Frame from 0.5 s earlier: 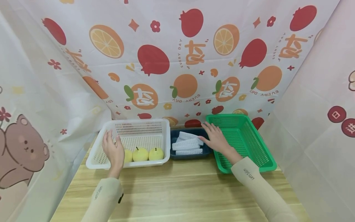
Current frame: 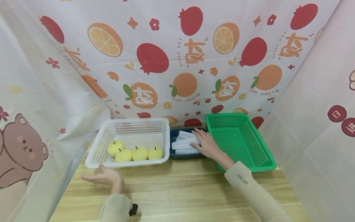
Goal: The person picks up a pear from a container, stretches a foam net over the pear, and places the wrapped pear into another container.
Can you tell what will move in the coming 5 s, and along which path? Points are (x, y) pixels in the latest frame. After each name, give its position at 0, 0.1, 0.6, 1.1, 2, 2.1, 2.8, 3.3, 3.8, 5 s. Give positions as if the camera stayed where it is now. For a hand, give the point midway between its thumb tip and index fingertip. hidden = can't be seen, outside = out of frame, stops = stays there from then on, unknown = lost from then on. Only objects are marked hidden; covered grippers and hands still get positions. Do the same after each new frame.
yellow pear: (156, 154) (156, 154) (156, 154) (156, 154) (156, 154) (156, 154) (156, 154) (154, 154) (154, 153) (157, 146)
left hand: (79, 171) (81, 174) (87, 169) (89, 166) (90, 165) (90, 165) (90, 166) (90, 166) (91, 165) (91, 163)
right hand: (181, 138) (180, 138) (172, 142) (159, 147) (146, 152) (145, 152) (144, 153) (144, 154) (144, 154) (146, 146)

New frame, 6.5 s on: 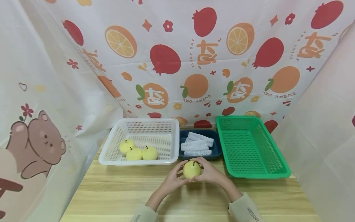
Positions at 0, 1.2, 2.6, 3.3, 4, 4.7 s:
left hand: (180, 171) (185, 174) (186, 173) (186, 172) (169, 154) (169, 155)
right hand: (181, 170) (186, 173) (188, 170) (187, 144) (186, 142) (188, 145)

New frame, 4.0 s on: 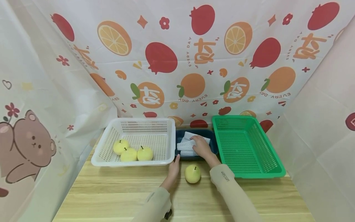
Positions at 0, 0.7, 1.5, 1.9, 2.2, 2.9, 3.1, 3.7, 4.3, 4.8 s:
white foam net: (187, 146) (188, 147) (187, 143) (188, 146) (188, 148) (191, 149) (192, 150) (193, 153) (195, 156) (197, 166)
left hand: (165, 155) (165, 156) (165, 155) (165, 154) (167, 158) (177, 159) (177, 158) (180, 155) (181, 157) (184, 162)
right hand: (183, 142) (185, 145) (186, 144) (187, 148) (186, 150) (187, 153) (186, 154) (188, 157) (190, 155) unknown

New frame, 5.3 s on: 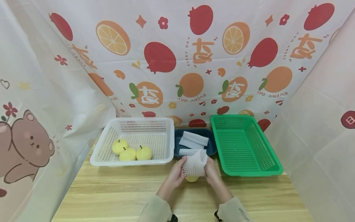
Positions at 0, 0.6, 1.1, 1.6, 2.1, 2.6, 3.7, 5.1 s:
white foam net: (195, 164) (192, 170) stops
left hand: (179, 157) (175, 165) (174, 166) (173, 166) (172, 167) (173, 168) (172, 169) (181, 174)
right hand: (191, 155) (190, 164) (190, 165) (189, 165) (189, 165) (190, 166) (190, 167) (190, 170)

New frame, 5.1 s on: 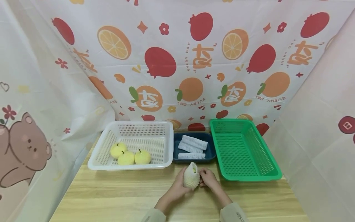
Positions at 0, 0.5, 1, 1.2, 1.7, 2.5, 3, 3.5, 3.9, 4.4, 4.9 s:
yellow pear: (191, 178) (188, 170) (186, 160) (186, 160) (187, 159) (187, 157) (187, 157) (186, 157) (186, 156) (191, 158) (192, 163)
white foam net: (191, 176) (188, 169) (186, 160) (186, 160) (186, 159) (187, 157) (187, 158) (186, 158) (186, 157) (190, 159) (192, 164)
left hand: (180, 178) (175, 168) (173, 154) (173, 153) (175, 153) (176, 153) (176, 153) (175, 154) (173, 154) (172, 158) (175, 162)
right hand: (189, 174) (187, 165) (182, 160) (181, 161) (179, 162) (181, 161) (182, 161) (182, 161) (182, 160) (185, 155) (185, 159)

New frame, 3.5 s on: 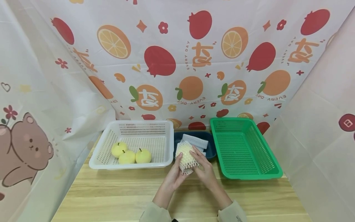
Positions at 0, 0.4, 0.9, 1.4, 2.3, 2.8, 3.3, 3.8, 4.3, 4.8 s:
yellow pear: (186, 155) (186, 155) (191, 157) (193, 161) (190, 163) (188, 162) (192, 161) (193, 165) (199, 163) (215, 152)
white foam net: (186, 157) (186, 156) (190, 158) (193, 163) (190, 163) (189, 162) (192, 163) (193, 166) (199, 164) (215, 153)
left hand: (175, 153) (174, 153) (172, 157) (176, 161) (176, 159) (174, 160) (173, 160) (176, 163) (177, 162) (191, 167)
right hand: (182, 160) (182, 158) (185, 154) (185, 158) (185, 157) (187, 158) (186, 158) (186, 162) (191, 160) (209, 150)

